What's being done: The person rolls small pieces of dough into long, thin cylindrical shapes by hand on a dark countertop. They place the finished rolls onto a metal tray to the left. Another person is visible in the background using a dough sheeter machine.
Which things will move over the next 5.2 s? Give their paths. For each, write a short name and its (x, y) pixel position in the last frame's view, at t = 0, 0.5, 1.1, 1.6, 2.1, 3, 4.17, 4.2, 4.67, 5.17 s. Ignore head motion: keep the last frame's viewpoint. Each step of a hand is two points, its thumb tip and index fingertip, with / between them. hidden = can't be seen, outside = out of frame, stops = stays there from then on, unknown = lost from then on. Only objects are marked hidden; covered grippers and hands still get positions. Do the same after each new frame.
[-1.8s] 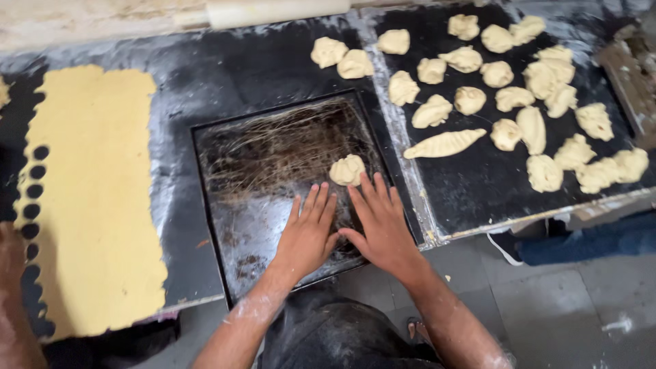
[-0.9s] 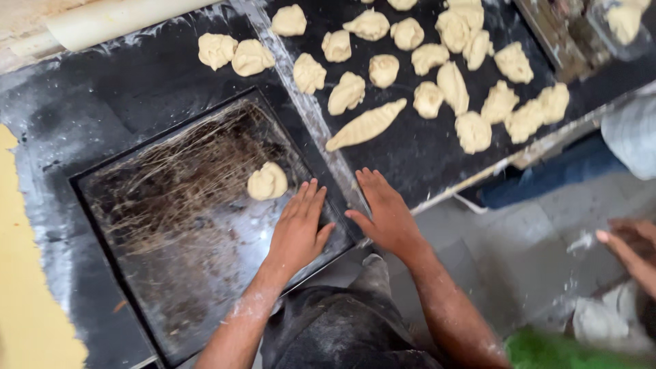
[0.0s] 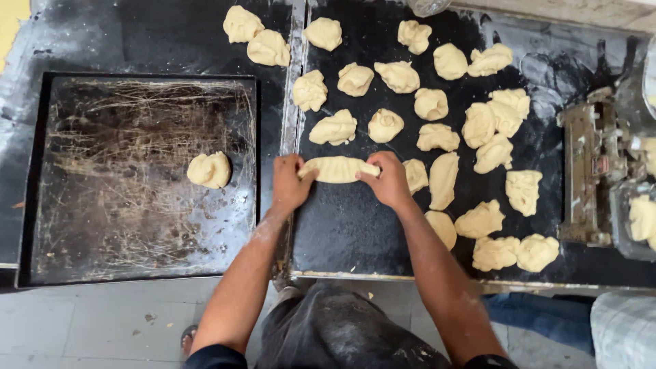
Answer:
pale dough piece: (339, 169) (356, 215) (359, 224) (361, 207) (355, 224) (355, 225) (336, 213) stops
pale dough piece: hidden hidden hidden hidden hidden (341, 175) (341, 175) (341, 175) (339, 171) (364, 70)
left hand: (317, 167)/(302, 161) (325, 215)/(322, 206) (321, 222)/(312, 197) (355, 246)/(357, 208) (355, 201)/(351, 201) (342, 261)/(348, 237) (285, 201)/(289, 190) (288, 200)/(292, 189) (317, 185)/(321, 181) (315, 201)/(316, 192)
right hand: (355, 172)/(365, 162) (388, 218)/(392, 208) (390, 226)/(397, 209) (358, 240)/(364, 210) (360, 196)/(362, 195) (357, 253)/(356, 241) (338, 202)/(350, 172) (347, 199)/(361, 171) (329, 184)/(342, 154) (368, 87)/(404, 53)

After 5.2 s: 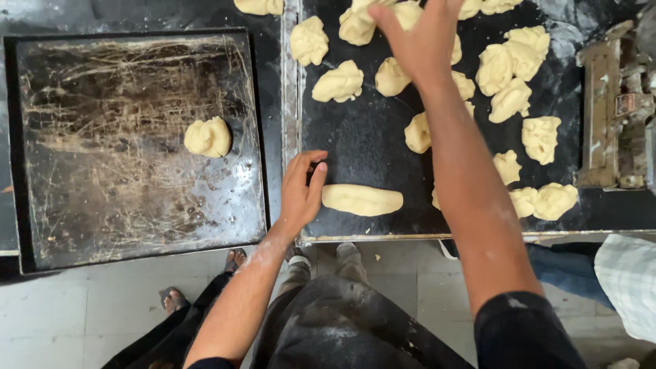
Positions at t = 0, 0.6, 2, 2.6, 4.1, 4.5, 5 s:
pale dough piece: (361, 200) (349, 181) (366, 157) (365, 170) (361, 176) (358, 168) (358, 180)
left hand: (322, 166)/(322, 156) (329, 176)/(333, 146) (372, 134)/(355, 104) (373, 174)/(360, 142) (360, 195)/(351, 158) (369, 168)/(358, 140) (372, 182)/(359, 145)
right hand: (375, 29)/outside (354, 178)/(365, 152) (366, 137)/(376, 114) (360, 169)/(365, 142) (361, 192)/(373, 164) (360, 169)/(365, 144) (355, 181)/(364, 146)

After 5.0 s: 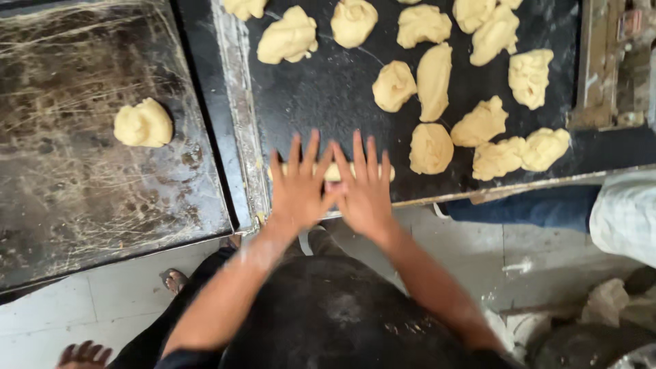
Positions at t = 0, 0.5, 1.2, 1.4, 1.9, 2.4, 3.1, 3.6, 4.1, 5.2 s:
pale dough piece: (332, 172) (327, 175) (211, 219) (170, 219) (182, 214) (192, 203) stops
pale dough piece: (142, 124) (142, 124) (142, 124) (142, 124) (142, 124) (133, 129) (423, 152) (369, 157) (366, 148) (361, 148)
left hand: (346, 176)/(330, 133) (278, 181)/(265, 148) (167, 254)/(157, 231) (137, 253)/(126, 230) (134, 241)/(129, 219) (97, 215)/(79, 195) (421, 241)/(431, 140) (376, 68)/(366, 25) (385, 164)/(359, 117) (373, 159)/(357, 122)
right hand: (328, 175)/(335, 134) (376, 183)/(388, 156) (240, 227)/(238, 202) (202, 229)/(199, 206) (201, 222)/(192, 201) (123, 156)/(110, 118) (418, 171)/(420, 138) (351, 177)/(354, 152) (361, 161)/(365, 124) (363, 160)/(360, 121)

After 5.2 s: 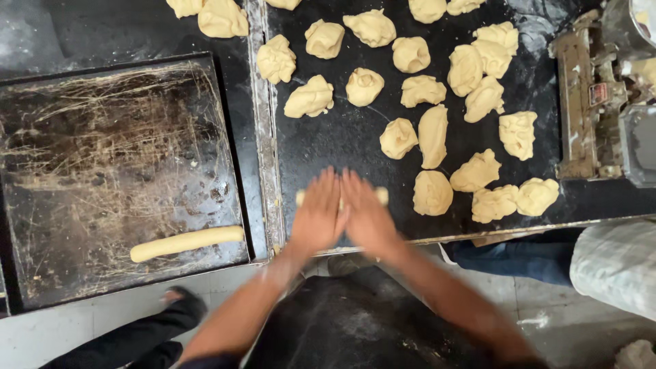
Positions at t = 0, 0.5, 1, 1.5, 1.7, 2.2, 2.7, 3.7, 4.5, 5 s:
pale dough piece: (341, 198) (346, 213) (344, 209) (339, 197) (341, 206) (338, 214) (341, 219) (330, 216) (338, 193) (341, 194)
left hand: (350, 207)/(336, 176) (314, 214)/(303, 208) (307, 213)/(304, 197) (338, 240)/(336, 200) (334, 185)/(334, 182) (335, 187)/(331, 185) (332, 255)/(334, 229) (271, 209)/(276, 198) (343, 164)/(321, 131) (344, 167)/(323, 133)
right hand: (341, 208)/(339, 175) (378, 215)/(385, 206) (378, 213)/(382, 200) (338, 232)/(342, 200) (346, 187)/(341, 179) (336, 183)/(337, 186) (340, 248)/(341, 232) (313, 199)/(317, 166) (339, 168)/(353, 140) (341, 170)/(355, 140)

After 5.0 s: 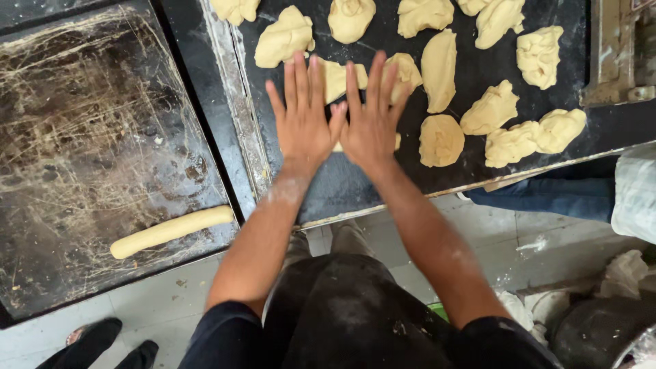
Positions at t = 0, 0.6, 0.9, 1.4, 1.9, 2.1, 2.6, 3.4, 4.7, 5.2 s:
pale dough piece: (339, 146) (344, 147) (350, 176) (352, 167) (338, 163) (339, 148) (336, 154) (334, 190) outside outside
left hand: (341, 115)/(313, 76) (350, 139)/(336, 98) (323, 174)/(307, 138) (318, 184)/(310, 157) (341, 149)/(316, 115) (338, 119)/(310, 84) (344, 135)/(325, 96) (302, 196)/(296, 167) (23, 286)/(15, 263) (52, 277)/(41, 258)
right hand: (338, 119)/(352, 81) (336, 137)/(341, 97) (368, 174)/(374, 144) (373, 179)/(385, 157) (334, 147)/(343, 113) (339, 123)/(347, 86) (331, 136)/(339, 95) (371, 193)/(382, 165) (107, 255)/(84, 231) (91, 260)/(83, 243)

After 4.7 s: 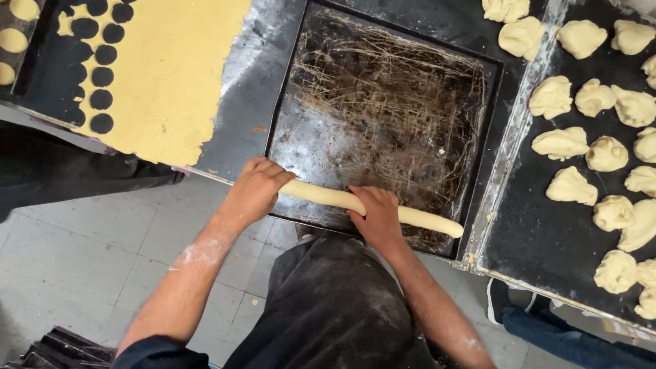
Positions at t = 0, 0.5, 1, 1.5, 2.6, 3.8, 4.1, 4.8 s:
pale dough piece: (321, 195) (321, 193) (325, 192) (308, 183) (385, 215) stops
pale dough piece: (616, 272) (616, 272) (616, 272) (616, 272) (616, 272) (542, 272) (625, 273) (523, 278)
left hand: (274, 192)/(293, 175) (302, 201)/(311, 184) (299, 197)/(311, 179) (288, 192)/(299, 168) (445, 255)/(458, 206) (544, 260)/(547, 250) (550, 233)/(553, 229) (537, 278)/(538, 232)
right hand: (346, 213)/(350, 187) (334, 209)/(337, 193) (347, 212)/(348, 180) (317, 203)/(321, 173) (555, 276)/(592, 276) (530, 272)/(547, 267) (580, 293)/(614, 286) (523, 259)/(543, 237)

